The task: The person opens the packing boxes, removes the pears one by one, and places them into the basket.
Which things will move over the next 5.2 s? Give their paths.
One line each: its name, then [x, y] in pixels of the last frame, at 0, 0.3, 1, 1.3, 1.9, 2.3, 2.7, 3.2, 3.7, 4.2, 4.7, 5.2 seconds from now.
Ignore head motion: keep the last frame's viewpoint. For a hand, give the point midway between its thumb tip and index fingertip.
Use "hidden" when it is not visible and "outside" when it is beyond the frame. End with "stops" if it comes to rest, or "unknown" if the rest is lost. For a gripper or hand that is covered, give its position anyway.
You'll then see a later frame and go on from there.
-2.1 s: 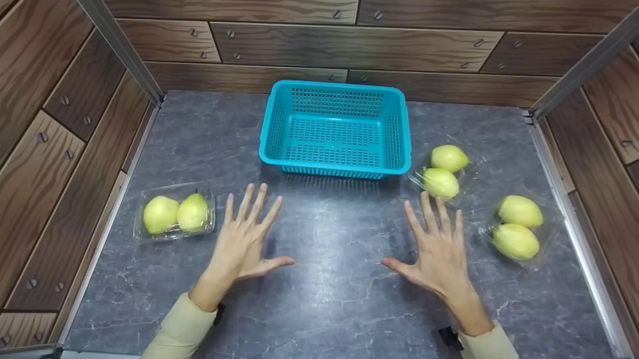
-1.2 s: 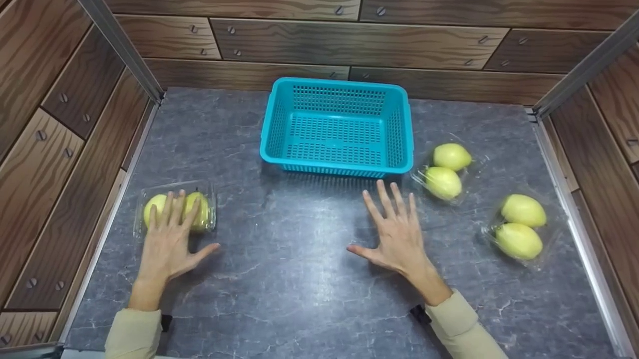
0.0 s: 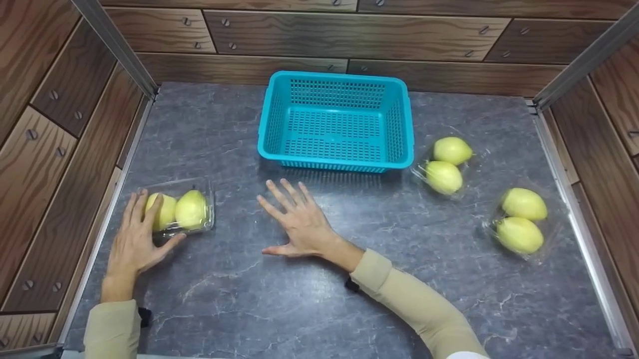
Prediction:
clear plastic clamshell box of pears: [177, 208] [180, 208] [198, 212] [207, 213] [222, 216] [229, 217] [238, 217] [250, 216] [265, 214] [279, 217] [292, 218] [302, 217]
yellow-green pear: [192, 209] [195, 209] [212, 212] [221, 215] [235, 219] [243, 219] [252, 218] [264, 218] [279, 216] [292, 220] [304, 222] [315, 221]
left hand: [186, 220] [189, 220] [206, 223] [215, 225] [227, 227] [234, 228] [242, 228] [255, 226] [270, 223] [283, 228] [295, 230] [305, 230]
right hand: [272, 228] [259, 223] [246, 221] [245, 222] [255, 225] [262, 225] [271, 226] [284, 225] [299, 223] [312, 227] [325, 229] [335, 228]

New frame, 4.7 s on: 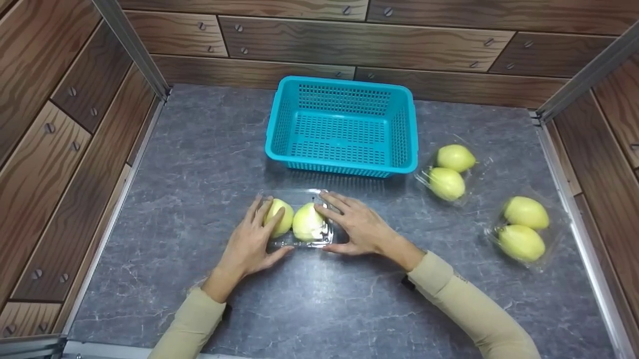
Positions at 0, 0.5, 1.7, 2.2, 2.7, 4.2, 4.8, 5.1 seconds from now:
clear plastic clamshell box of pears: [297, 218] [306, 218] [322, 221] stops
yellow-green pear: [309, 222] [319, 222] [333, 227] stops
left hand: [299, 231] [309, 231] [321, 233] [323, 232] [324, 228] [290, 220] [296, 231] [302, 235]
right hand: [329, 230] [339, 230] [353, 237] [354, 241] [355, 243] [369, 236] stops

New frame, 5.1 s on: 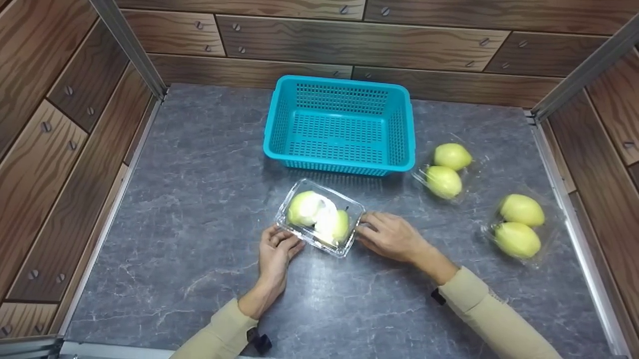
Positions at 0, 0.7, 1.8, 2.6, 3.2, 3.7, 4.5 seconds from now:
left hand: [301, 233] [309, 238] [315, 237] stops
right hand: [365, 236] [363, 238] [358, 243] [355, 248] stops

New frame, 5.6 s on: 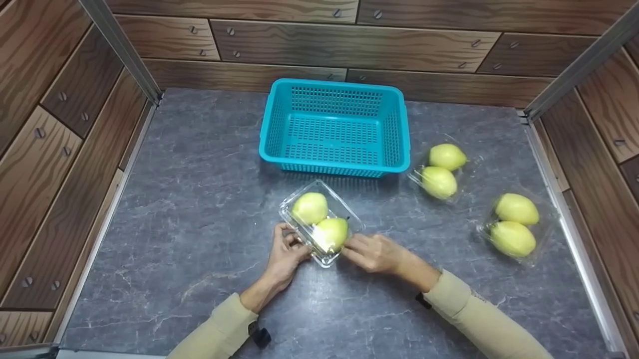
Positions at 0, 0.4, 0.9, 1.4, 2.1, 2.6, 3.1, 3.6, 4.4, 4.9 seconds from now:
left hand: [313, 241] [313, 245] [311, 242] [294, 226] [297, 205] [305, 200] [307, 203] [304, 213] [300, 225] [298, 231]
right hand: [352, 248] [361, 240] [374, 235] [378, 234] [378, 234] [379, 233] [378, 232] [376, 228] [374, 222] [374, 215]

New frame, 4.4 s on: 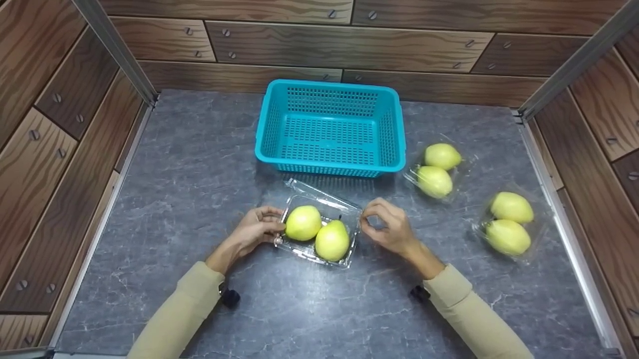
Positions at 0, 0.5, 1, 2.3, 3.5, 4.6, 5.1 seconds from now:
clear plastic clamshell box of pears: [318, 226] [318, 227] [319, 226] [309, 231] [290, 237] [275, 239] [271, 238]
yellow-green pear: [332, 241] [334, 241] [334, 241] [325, 250] [307, 264] [291, 265] [286, 263]
left hand: [297, 226] [295, 232] [297, 218] [288, 230] [269, 242] [254, 244] [250, 242]
right hand: [371, 222] [371, 215] [370, 210] [358, 203] [339, 199] [323, 203] [319, 203]

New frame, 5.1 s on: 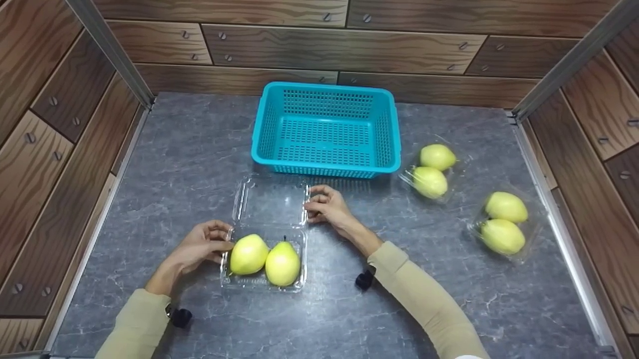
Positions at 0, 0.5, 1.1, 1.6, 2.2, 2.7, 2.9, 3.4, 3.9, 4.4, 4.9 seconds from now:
right hand: [316, 204] [313, 202] [318, 204] [319, 217] [312, 229] [296, 252] [293, 260] [287, 269] stops

